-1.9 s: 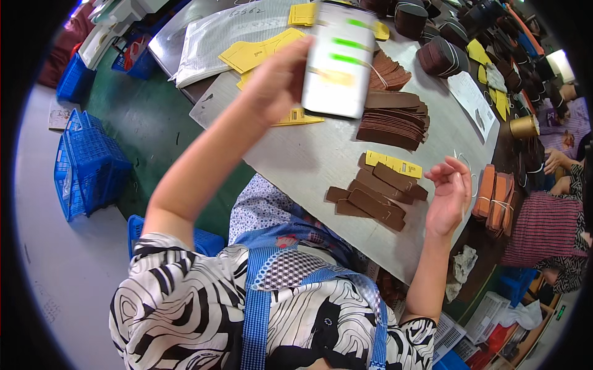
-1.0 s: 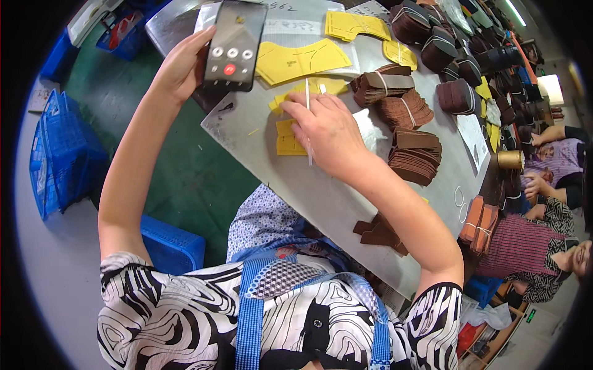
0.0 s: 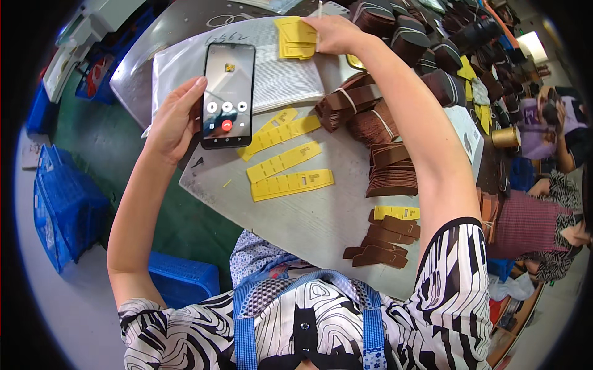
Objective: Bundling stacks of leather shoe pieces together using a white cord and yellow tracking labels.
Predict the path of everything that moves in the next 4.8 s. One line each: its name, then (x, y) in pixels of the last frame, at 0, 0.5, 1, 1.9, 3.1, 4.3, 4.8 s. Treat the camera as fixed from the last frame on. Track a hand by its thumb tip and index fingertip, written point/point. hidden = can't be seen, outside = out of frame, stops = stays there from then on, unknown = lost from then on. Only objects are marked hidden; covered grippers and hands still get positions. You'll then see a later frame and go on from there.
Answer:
black smartphone: (228, 94) (221, 101) (227, 104) (231, 113) (231, 120) stops
white marking pen: (320, 14) hidden hidden (301, 170) hidden (432, 235) (422, 214)
yellow strip template with window: (397, 213) (397, 213) (397, 213) (397, 213) (397, 213) (399, 186) (385, 224)
wide yellow pattern piece: (296, 39) (397, 10) (485, 155) (478, 159) stops
curved yellow pattern piece: (292, 28) (372, 5) hidden hidden hidden hidden hidden
yellow slotted strip: (293, 184) (293, 184) (293, 184) (273, 182) (289, 181) stops
yellow slotted strip: (284, 161) (284, 161) (284, 161) (259, 166) (284, 164) stops
left hand: (200, 80)/(215, 82) (199, 82)/(209, 85) (211, 86)/(222, 92) (210, 105)/(209, 92) (357, 265)/(372, 247) (378, 182)/(378, 171) (362, 222)/(375, 208)
right hand: (311, 48)/(299, 20) (383, 43)/(405, 14) (483, 159)/(487, 158) (289, 193)/(264, 155) (419, 219)/(418, 209) (409, 237)/(408, 229) (404, 213)/(403, 204)

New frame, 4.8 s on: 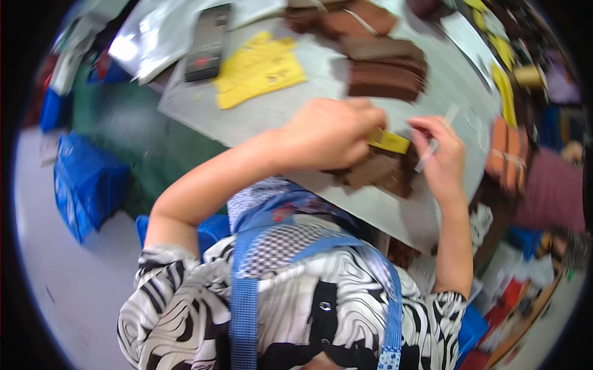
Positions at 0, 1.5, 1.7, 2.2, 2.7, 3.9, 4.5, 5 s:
white marking pen: (435, 139) (427, 174) (411, 183) (459, 136) (449, 135) (416, 120) (461, 134) (447, 133)
yellow strip template with window: (385, 141) (350, 140) (347, 107) (399, 120) (397, 119) (400, 137) (402, 119) (398, 119)
brown leather strip: hidden (392, 126) (392, 126) (384, 123) (383, 123) (393, 154) (383, 140) (383, 140)
left hand: (357, 139)/(374, 124) (339, 152)/(346, 139) (328, 131)/(343, 114) (368, 132)/(380, 123) (365, 132)/(377, 124) (370, 141)/(377, 135) (366, 127)/(380, 119) (364, 129)/(378, 121)
right hand: (413, 137)/(410, 124) (382, 199)/(389, 167) (371, 193)/(381, 160) (486, 131)/(450, 103) (439, 122)/(424, 116) (402, 107)/(400, 93) (460, 119)/(432, 101) (427, 120)/(414, 123)

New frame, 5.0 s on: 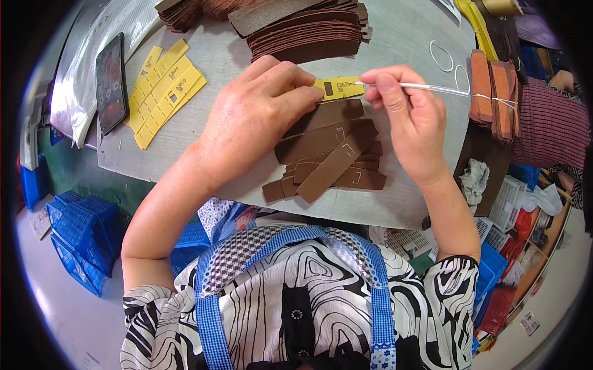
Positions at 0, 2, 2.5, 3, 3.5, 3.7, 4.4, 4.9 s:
white marking pen: (410, 86) (361, 154) (379, 162) (427, 98) (406, 88) (390, 80) (356, 83) (423, 69)
yellow strip template with window: (331, 89) (292, 143) (323, 91) (336, 84) (336, 85) (334, 86) (349, 129) (333, 75)
brown leather strip: hidden (317, 63) (317, 63) (341, 93) (337, 85) (338, 86) (343, 142) (339, 127)
brown leather strip: hidden hidden hidden hidden hidden hidden (298, 72) (331, 76)
left hand: (302, 107)/(316, 93) (273, 160)/(275, 135) (292, 94)/(305, 81) (308, 99)/(320, 85) (309, 102)/(325, 88) (306, 104)/(326, 88) (319, 138)/(331, 126) (309, 94)/(319, 81)
right hand: (378, 76)/(364, 83) (337, 177)/(338, 123) (342, 178)/(353, 126) (456, 81)/(405, 54) (369, 76)/(361, 82) (350, 75)/(354, 79) (344, 77)/(327, 57) (418, 51)/(377, 48)

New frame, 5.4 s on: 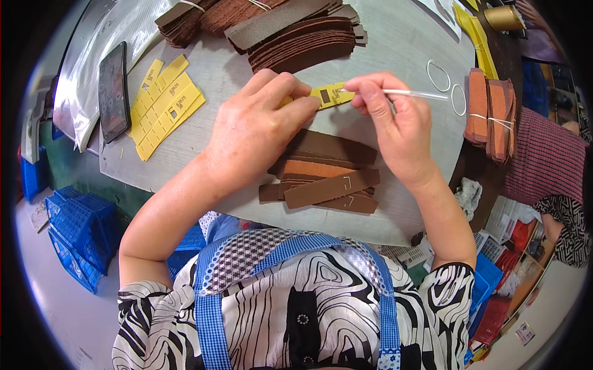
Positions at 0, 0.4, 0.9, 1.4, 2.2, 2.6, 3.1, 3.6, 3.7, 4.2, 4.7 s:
white marking pen: (397, 92) (381, 101) (353, 92) (361, 105) (415, 84) (387, 89) (383, 83) (392, 114) (434, 102) (420, 83) (395, 83)
yellow strip template with window: (325, 96) (326, 96) (351, 141) (314, 107) (327, 90) (326, 92) (325, 92) (332, 127) (325, 98) (329, 90) (329, 91)
brown leather strip: (325, 96) (326, 96) (349, 150) (330, 136) (330, 136) (330, 136) (330, 136) hidden hidden hidden hidden
brown leather strip: hidden hidden hidden (314, 84) (325, 91) (328, 92) (331, 92) (353, 134) (339, 129) stops
brown leather strip: hidden hidden hidden hidden hidden hidden hidden (326, 91) (339, 83) (329, 91) (330, 92)
left hand: (302, 115)/(314, 102) (301, 116)/(314, 104) (321, 149)/(331, 139) (283, 117)/(295, 102) (304, 109)/(314, 95) (301, 112)/(317, 98) (304, 115)/(317, 102) (297, 141)/(313, 129) (296, 121)/(309, 106) (308, 111)/(319, 95) (308, 113)/(321, 98)
right hand: (361, 82)/(350, 87) (338, 94)/(345, 102) (340, 86)/(324, 67) (351, 102)/(335, 79) (411, 67)/(374, 61) (350, 79)/(343, 85) (337, 83)/(334, 83) (368, 89)/(355, 69) (400, 76)/(379, 58) (412, 64)/(373, 60) (357, 76)/(349, 82)

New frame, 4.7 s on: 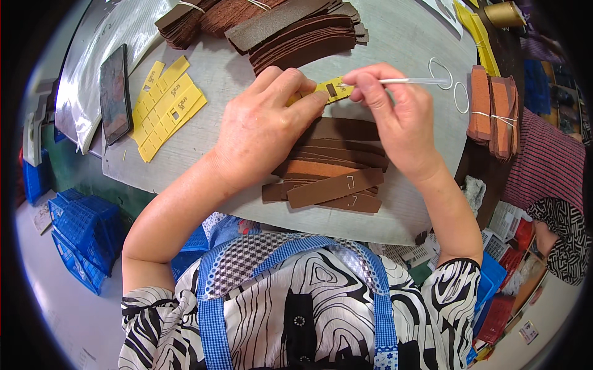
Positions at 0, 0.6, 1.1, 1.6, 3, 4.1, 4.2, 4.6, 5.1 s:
white marking pen: (397, 81) (385, 77) (431, 100) (417, 82) (423, 88) (385, 75) (385, 82) (420, 86) (360, 38)
yellow strip template with window: (331, 91) (334, 93) (329, 102) (332, 87) (340, 119) (334, 83) (335, 81) (376, 114) (369, 113)
brown leather strip: (332, 91) (333, 94) (341, 122) (341, 122) hidden hidden hidden hidden hidden
brown leather strip: hidden hidden (336, 83) (330, 88) (350, 128) (336, 119) (336, 119) hidden hidden
brown leather strip: hidden hidden hidden hidden (331, 80) (336, 83) (336, 81) (370, 129) (362, 126)
left hand: (310, 112)/(322, 97) (315, 113)/(321, 103) (299, 119)/(313, 103) (308, 106)/(319, 92) (305, 133)/(320, 118) (304, 106)/(323, 88) (305, 105)/(325, 88) (334, 123)/(348, 113) (331, 119)/(347, 108)
right hand: (358, 74)/(350, 81) (339, 76)/(333, 66) (387, 74)/(371, 59) (403, 65)/(371, 65) (390, 69)/(371, 58) (348, 72)/(351, 77) (348, 79)/(355, 84) (375, 53)/(358, 45) (340, 53)/(332, 25)

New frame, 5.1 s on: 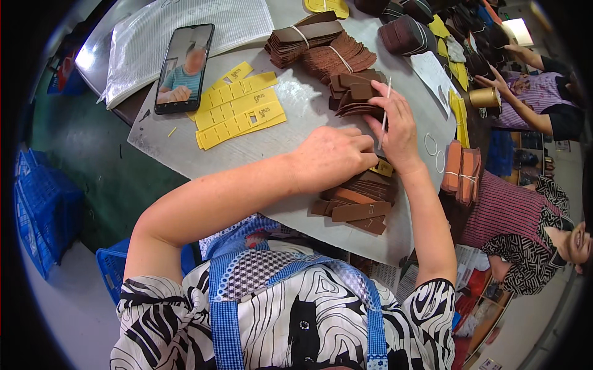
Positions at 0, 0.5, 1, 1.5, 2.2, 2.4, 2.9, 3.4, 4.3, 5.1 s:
white marking pen: (385, 113) (377, 102) (389, 93) (399, 120) (319, 254) (330, 260) (364, 220) (396, 287) (367, 244) (386, 183)
yellow strip template with window: (381, 167) (318, 89) (287, 25) (191, 219) (250, 227) (230, 215) (215, 168) hidden hidden (183, 193)
stack of brown leather strips: (358, 92) (356, 95) (362, 90) (367, 101) stops
loose pile of marked leather strips: (357, 203) (357, 203) (357, 203) (357, 203) (357, 203) (357, 203) (357, 203) (357, 203) (345, 204) (356, 175)
brown leather strip: (378, 176) (367, 163) (367, 163) (367, 163) (367, 163) (367, 163) (367, 163) (367, 163) (367, 163) hidden
left hand: (353, 167)/(365, 161) (292, 88)/(302, 82) (251, 36)/(259, 12) (196, 199)/(189, 188) (240, 235)/(239, 231) (231, 233)/(229, 230) (214, 188)/(214, 181) (225, 235)/(229, 230) (204, 202)/(206, 202) (189, 201)/(182, 187)
right hand: (364, 119)/(371, 98) (352, 115)/(361, 78) (362, 106)/(377, 79) (374, 135)/(403, 96) (300, 266)/(291, 256) (312, 264)/(307, 257) (342, 228)/(350, 220) (377, 276)/(370, 275) (337, 257)/(346, 220) (351, 189)/(372, 152)

